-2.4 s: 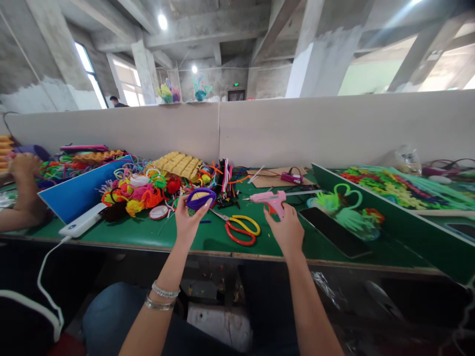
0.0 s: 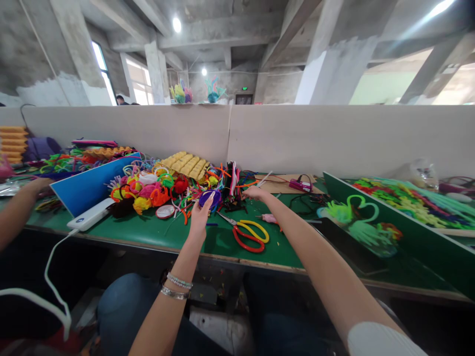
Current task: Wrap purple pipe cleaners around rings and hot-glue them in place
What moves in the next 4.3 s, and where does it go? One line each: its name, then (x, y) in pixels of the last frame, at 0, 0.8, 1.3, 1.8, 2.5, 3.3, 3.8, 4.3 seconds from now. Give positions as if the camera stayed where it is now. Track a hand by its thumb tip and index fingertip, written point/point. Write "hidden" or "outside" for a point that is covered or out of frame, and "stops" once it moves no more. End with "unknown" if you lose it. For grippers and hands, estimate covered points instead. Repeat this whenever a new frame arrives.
purple-wrapped oval piece with yellow core: (210, 200) (210, 200) (211, 201) (212, 201) (225, 203) (247, 254) (236, 220) (230, 214)
purple pipe cleaner: hidden hidden hidden hidden hidden (237, 279) (287, 249) (292, 217)
left hand: (211, 197)/(209, 197) (211, 196)/(209, 197) (212, 198)/(209, 198) (214, 199)/(211, 198) (217, 200)/(227, 200) (241, 264)/(249, 239) (241, 231)/(235, 218) (238, 223)/(229, 209)

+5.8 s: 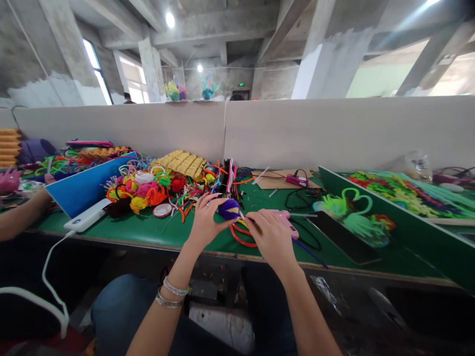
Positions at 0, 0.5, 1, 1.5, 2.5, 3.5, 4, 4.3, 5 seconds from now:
purple-wrapped oval piece with yellow core: (229, 210) (230, 210) (231, 211) (231, 213) (234, 220) stops
left hand: (236, 219)/(228, 201) (237, 219)/(229, 203) (237, 220)/(230, 204) (236, 222)/(231, 206) (239, 229)/(235, 214) (241, 230)/(229, 215) (241, 233)/(229, 213) (242, 234)/(228, 214) (241, 233)/(225, 210)
right hand: (246, 219)/(245, 220) (243, 220)/(243, 221) (243, 220)/(242, 222) (243, 221)/(241, 222) (243, 220)/(245, 224) (246, 223)/(247, 227) (247, 224)/(247, 228) (246, 225)/(247, 229) (255, 225)/(257, 233)

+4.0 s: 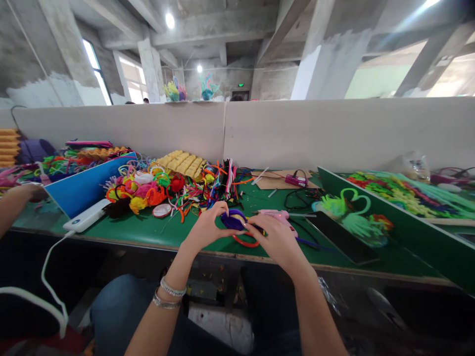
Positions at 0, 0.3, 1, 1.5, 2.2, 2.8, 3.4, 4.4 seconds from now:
left hand: (240, 233)/(228, 214) (241, 234)/(228, 214) (240, 233)/(224, 210) (239, 237)/(225, 212) (238, 242)/(224, 215) (237, 244)/(224, 215) (237, 244)/(223, 215) (239, 243)/(228, 202)
right hand: (246, 224)/(246, 228) (246, 225)/(246, 229) (254, 225)/(257, 233) (253, 228)/(257, 237) (251, 234)/(261, 247) stops

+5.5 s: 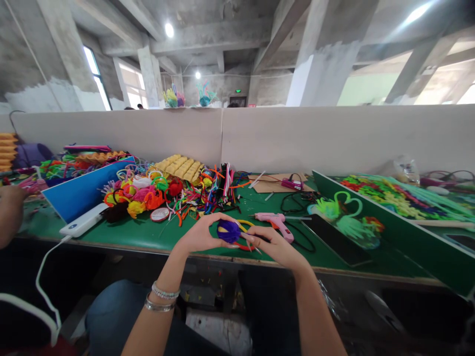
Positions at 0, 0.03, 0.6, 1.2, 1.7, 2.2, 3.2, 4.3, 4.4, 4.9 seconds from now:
purple-wrapped oval piece with yellow core: (229, 231) (229, 231) (230, 231) (233, 234) (232, 237) (230, 237) (230, 238) (218, 214) stops
left hand: (235, 248)/(236, 224) (235, 248)/(236, 223) (236, 249)/(237, 223) (236, 245)/(243, 226) (242, 252)/(241, 230) (243, 252)/(237, 235) (238, 257)/(239, 230) (228, 223)/(221, 210) stops
right hand: (245, 236)/(250, 248) (245, 236)/(251, 248) (244, 236)/(250, 249) (241, 232)/(247, 245) (240, 235)/(247, 247) (239, 235)/(249, 247) (238, 237)/(246, 248) (272, 224)/(286, 223) (270, 225)/(285, 224) (273, 220)/(284, 223)

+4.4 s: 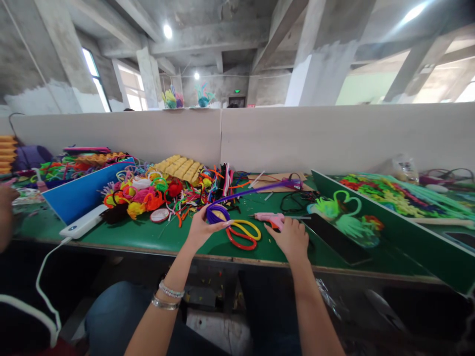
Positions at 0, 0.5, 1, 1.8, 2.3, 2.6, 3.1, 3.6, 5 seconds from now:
pink hot glue gun: (273, 220) (276, 213) (260, 205) (251, 206) (254, 206) stops
purple pipe cleaner: (256, 190) (252, 186) (252, 185) (261, 199) (262, 196) (263, 195) (257, 193) (258, 193) (226, 165)
left hand: (228, 223)/(221, 211) (230, 223)/(220, 211) (229, 222)/(217, 206) (230, 225)/(218, 207) (230, 225)/(219, 207) (230, 225)/(218, 206) (229, 223)/(217, 205) (228, 222)/(217, 206) (220, 214)/(210, 203)
right hand: (270, 225)/(284, 223) (273, 220)/(283, 222) (252, 217)/(267, 207) (248, 217)/(258, 208) (254, 216)/(260, 207) (255, 217)/(262, 207) (257, 216)/(264, 207) stops

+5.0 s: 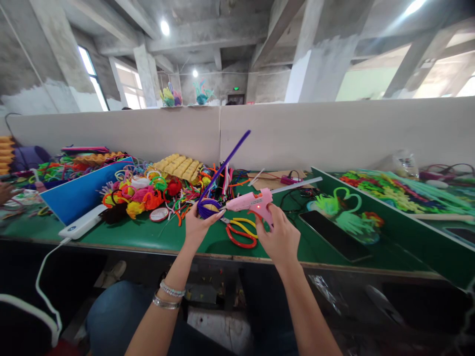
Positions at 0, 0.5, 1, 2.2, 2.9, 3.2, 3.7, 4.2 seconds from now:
purple-wrapped oval piece with yellow core: (209, 209) (208, 209) (209, 210) (217, 219) (221, 221) stops
pink hot glue gun: (256, 203) (253, 203) (271, 210) (270, 218) stops
purple pipe cleaner: (225, 163) (206, 161) (201, 161) (268, 219) (260, 231) (260, 232) hidden hidden
left hand: (220, 212)/(210, 202) (214, 205)/(210, 203) (216, 207)/(211, 204) (224, 226)/(221, 208) (230, 234)/(226, 211) (231, 236)/(227, 211) (233, 237)/(231, 214) (232, 232)/(228, 210)
right hand: (259, 215)/(263, 205) (257, 214)/(262, 206) (266, 217)/(275, 216) (230, 226)/(228, 214) (234, 226)/(233, 228) (235, 227)/(235, 234) (237, 228)/(239, 238) (237, 225)/(242, 239)

